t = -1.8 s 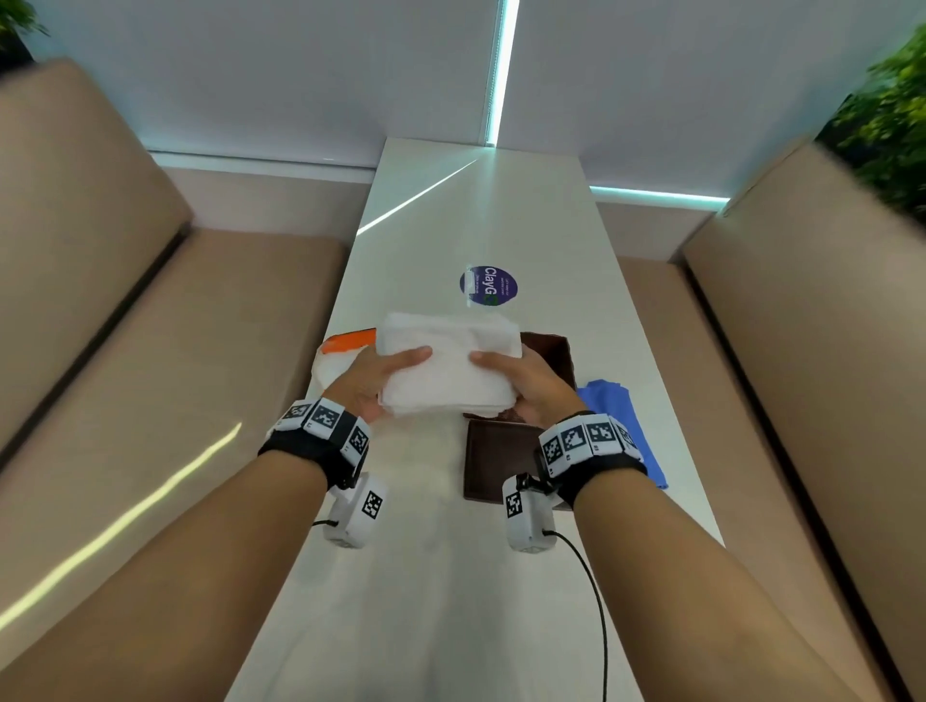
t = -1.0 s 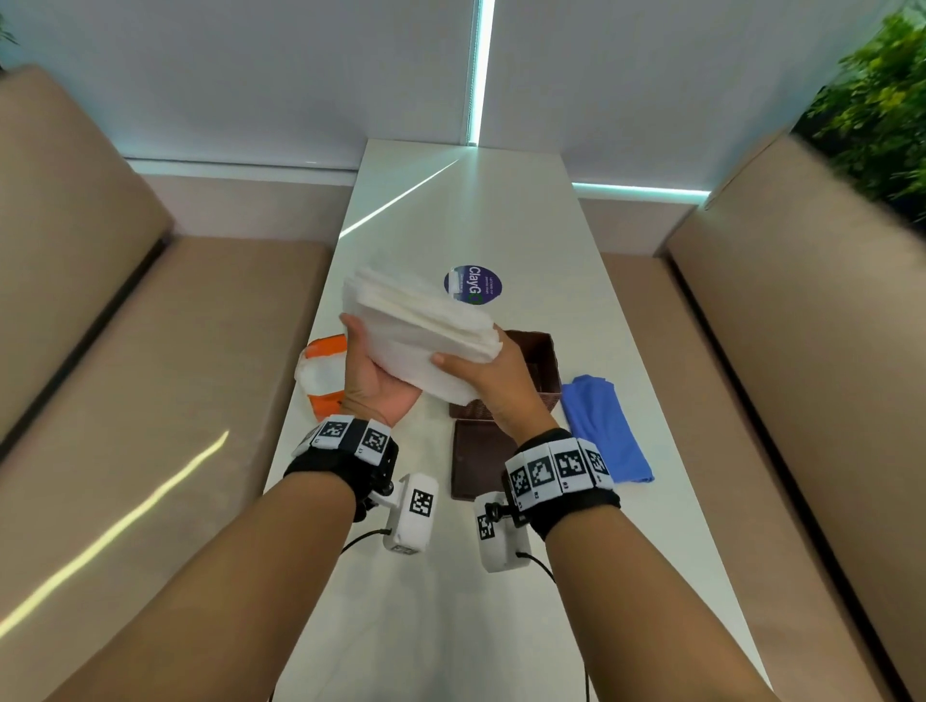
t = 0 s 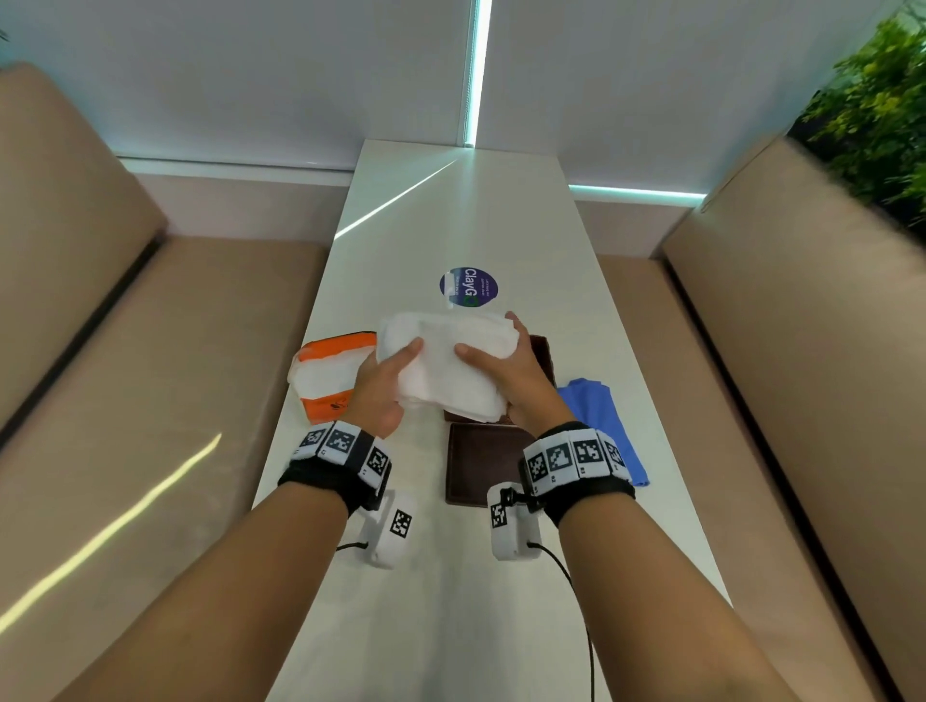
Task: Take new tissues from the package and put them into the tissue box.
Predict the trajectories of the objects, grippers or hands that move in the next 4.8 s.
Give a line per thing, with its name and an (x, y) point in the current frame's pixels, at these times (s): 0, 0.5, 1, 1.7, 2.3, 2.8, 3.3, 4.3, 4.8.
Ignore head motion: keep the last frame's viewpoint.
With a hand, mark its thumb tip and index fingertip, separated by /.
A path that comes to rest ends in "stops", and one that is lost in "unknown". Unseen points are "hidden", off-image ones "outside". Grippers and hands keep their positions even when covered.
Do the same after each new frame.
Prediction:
stack of white tissues: (447, 362) (477, 372) (504, 359) hidden hidden hidden (475, 355) stops
left hand: (426, 343)/(418, 340) (443, 339)/(430, 353) (464, 351)/(462, 341) unknown
right hand: (447, 348)/(488, 322) (495, 357)/(505, 343) (531, 359)/(541, 319) unknown

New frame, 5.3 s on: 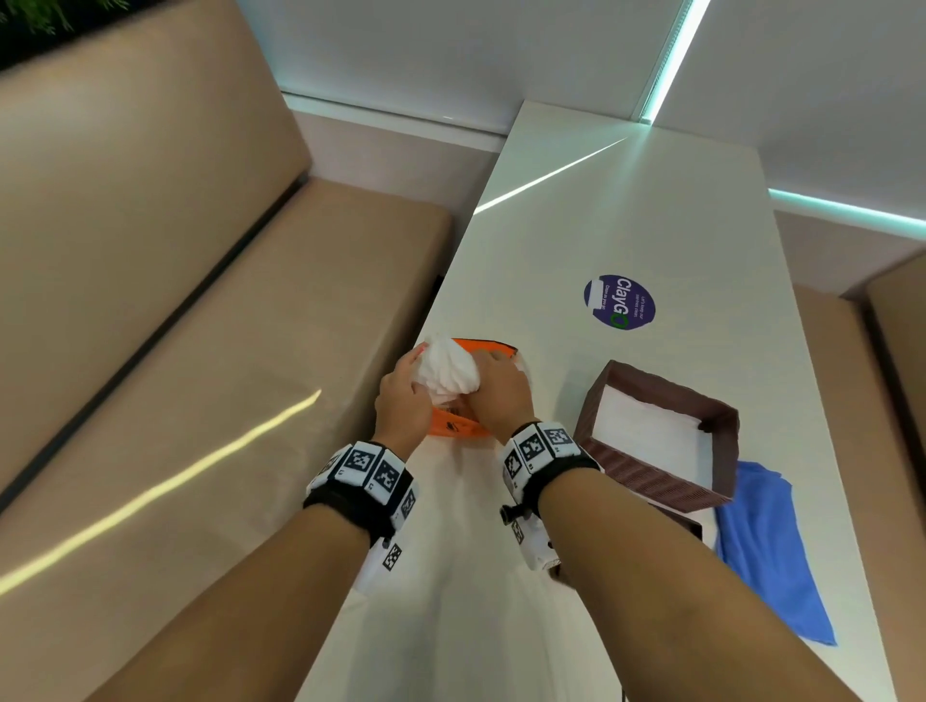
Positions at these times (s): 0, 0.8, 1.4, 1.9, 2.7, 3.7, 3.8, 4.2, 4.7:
stack of white tissues: (447, 369) (514, 293) (565, 370) (590, 327) (567, 343) (558, 354) (565, 357) (593, 354) (613, 366)
left hand: (414, 388)/(426, 347) (454, 312)/(436, 309) (569, 415)/(567, 365) (602, 326)/(613, 311) (580, 331)/(617, 323) (581, 351)/(603, 327) (580, 358)/(595, 328) (571, 340)/(578, 318) (587, 314)/(600, 333)
right hand: (459, 381)/(464, 370) (512, 315)/(516, 278) (626, 367)/(610, 349) (627, 383)/(662, 320) (613, 367)/(625, 356) (583, 372)/(618, 316) (591, 371)/(652, 300) (637, 381)/(696, 326) (646, 376)/(694, 339)

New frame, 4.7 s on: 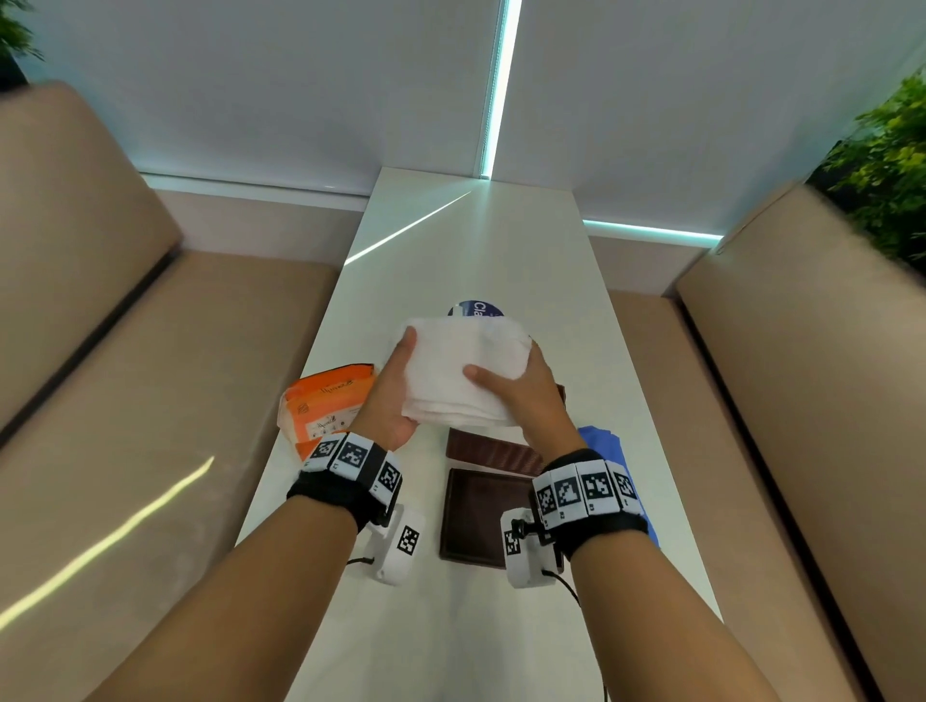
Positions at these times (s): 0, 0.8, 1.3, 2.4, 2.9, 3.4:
stack of white tissues: (464, 369) (440, 343) (458, 351) (511, 397) (508, 404) (504, 408)
left hand: (412, 325)/(437, 340) (361, 317)/(420, 296) (397, 330)/(429, 318) (486, 380)/(470, 377) (494, 401)/(474, 395) unknown
right hand: (463, 364)/(501, 332) (434, 381)/(482, 315) (461, 369)/(491, 324) (536, 393)/(547, 368) (531, 395)/(539, 373) unknown

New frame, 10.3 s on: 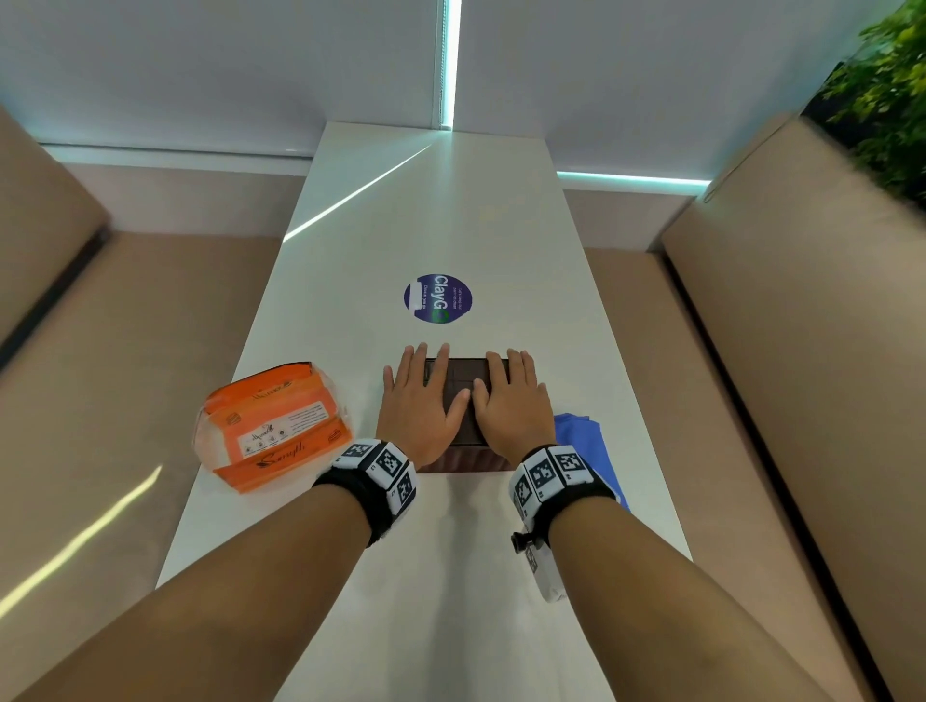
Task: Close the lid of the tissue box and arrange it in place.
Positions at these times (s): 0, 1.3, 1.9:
brown woven tissue box: (469, 430) (457, 414) (448, 428)
left hand: (465, 388)/(444, 347) (405, 370)/(412, 376) (395, 409)/(386, 381)
right hand: (482, 378)/(494, 349) (511, 361)/(509, 379) (516, 397)/(498, 385)

